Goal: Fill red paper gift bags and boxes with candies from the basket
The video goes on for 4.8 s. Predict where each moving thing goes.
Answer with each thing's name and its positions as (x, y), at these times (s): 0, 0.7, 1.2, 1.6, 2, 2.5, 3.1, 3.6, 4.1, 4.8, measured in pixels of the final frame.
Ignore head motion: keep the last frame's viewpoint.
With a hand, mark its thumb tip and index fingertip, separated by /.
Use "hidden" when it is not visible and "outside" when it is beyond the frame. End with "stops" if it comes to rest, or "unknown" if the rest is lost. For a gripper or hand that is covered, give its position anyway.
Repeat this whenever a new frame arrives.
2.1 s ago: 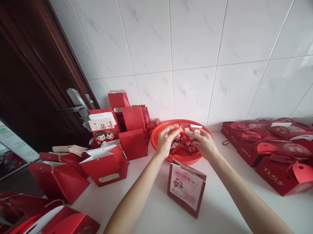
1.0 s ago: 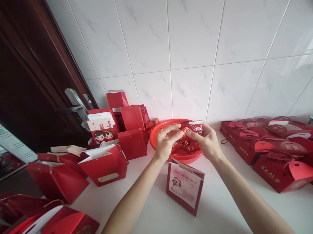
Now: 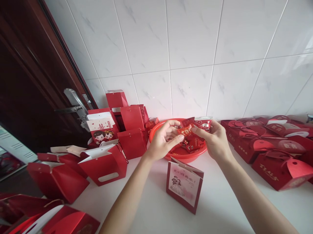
red gift bag with bride and groom picture: (184, 185) (187, 185) (185, 177) stops
handful of red wrapped candies: (195, 127) (200, 141) (193, 144) (194, 143) (195, 140) (192, 145) (192, 142) (192, 144) (188, 153) (185, 156)
left hand: (184, 137)/(182, 127) (179, 167)/(185, 160) (179, 168)/(183, 154) (179, 167)/(184, 154) (179, 167)/(183, 153) (180, 168)/(182, 154) (180, 167)/(184, 152) (180, 168)/(184, 152) (179, 168)/(184, 153) (180, 168)/(182, 155)
right hand: (192, 127)/(196, 123) (193, 145)/(191, 136) (187, 150)/(181, 143) (188, 150)/(185, 141) (187, 145)/(187, 140) (187, 151)/(186, 146) (185, 150)/(188, 143) (186, 145)/(187, 140) (188, 159)/(193, 153) (188, 157)/(181, 156)

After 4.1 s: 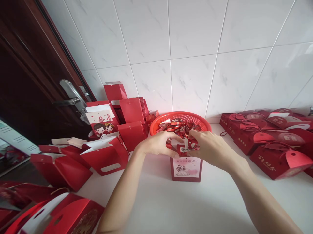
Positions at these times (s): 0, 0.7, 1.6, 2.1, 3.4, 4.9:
red gift bag with bride and groom picture: (186, 166) (186, 167) (186, 165) (187, 166) (187, 160) (187, 149)
handful of red wrapped candies: (189, 144) (185, 147) (187, 136) (191, 148) hidden hidden
left hand: (180, 159)/(184, 144) (180, 158)/(182, 147) (181, 158)/(185, 144) (180, 160)/(186, 143) (179, 145)/(183, 145) (180, 131)/(177, 121)
right hand: (188, 150)/(193, 145) (189, 149)/(182, 148) (187, 135)/(184, 138) (188, 152)/(185, 154) (191, 148)/(192, 144) (193, 132)/(192, 128)

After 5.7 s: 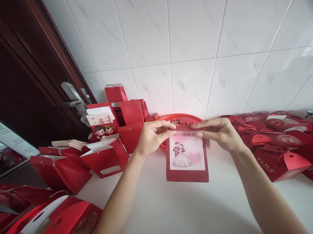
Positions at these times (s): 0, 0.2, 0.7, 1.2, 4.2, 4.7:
red gift box with rounded flaps and white interior: (64, 216) (64, 216) (64, 216) (64, 216) outside outside
left hand: (178, 131)/(176, 129) (179, 134)/(176, 129) (178, 133)/(179, 124) (178, 128)/(175, 135) unknown
right hand: (196, 135)/(193, 127) (196, 134)/(193, 128) (195, 131)/(188, 124) (196, 128)/(193, 127) outside/(55, 200) (74, 225)/(75, 214)

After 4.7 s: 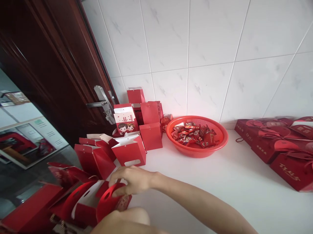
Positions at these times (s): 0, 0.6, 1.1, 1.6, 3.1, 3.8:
red gift box with rounded flaps and white interior: (100, 203) (186, 168) (192, 174) (194, 180) (190, 188) (188, 180)
right hand: (111, 200)/(111, 192) (192, 157)/(191, 158) (199, 159)/(206, 163) (199, 162)/(196, 168) (208, 181)/(202, 192) (198, 189)/(194, 188)

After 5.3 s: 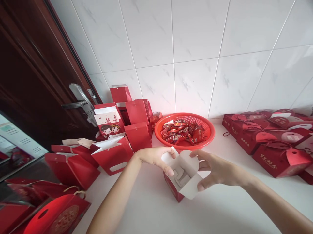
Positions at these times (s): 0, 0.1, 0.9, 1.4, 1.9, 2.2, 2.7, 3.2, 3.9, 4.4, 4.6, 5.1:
red gift box with rounded flaps and white interior: (181, 175) (181, 174) (180, 174) (179, 167) stops
red and yellow candy packets: hidden hidden hidden hidden hidden hidden hidden (185, 125) (199, 115) (199, 117) (196, 119) (204, 115)
left hand: (175, 179)/(175, 160) (174, 177)/(172, 159) (175, 161)/(171, 154) (171, 137)/(171, 138) (177, 134)/(180, 125) (176, 130)/(178, 129) (181, 128)/(175, 132) (184, 129)/(185, 121) (181, 137)/(183, 132) (176, 116)/(180, 115) (181, 111)/(183, 112) (190, 130)/(191, 130)
right hand: (198, 190)/(188, 159) (198, 188)/(188, 157) (196, 175)/(190, 152) (186, 130)/(188, 131) (191, 125)/(189, 125) (190, 126)/(189, 126) (189, 127)/(189, 127) (186, 130)/(187, 125) (196, 118)/(198, 117) (194, 119)/(196, 119) (191, 120)/(194, 121) (197, 115)/(199, 116)

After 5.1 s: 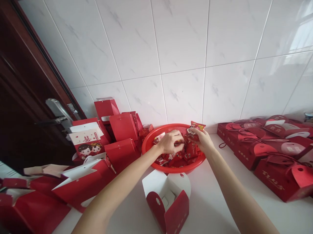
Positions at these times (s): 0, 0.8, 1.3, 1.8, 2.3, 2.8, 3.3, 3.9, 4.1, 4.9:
left hand: (183, 146)/(184, 145) (182, 156)/(185, 157) (182, 153)/(177, 149) (165, 139)/(170, 138) (172, 149)/(180, 139) (182, 133)/(183, 132) (181, 130)/(180, 124) (186, 134)/(185, 134) (186, 133)/(184, 134) (185, 131)/(185, 131)
right hand: (188, 128)/(191, 129) (188, 129)/(191, 130) (191, 127)/(195, 128) (190, 127)/(194, 128) (190, 128)/(193, 129) (186, 129)/(188, 130) (183, 134)/(186, 130) (185, 131)/(188, 130) stops

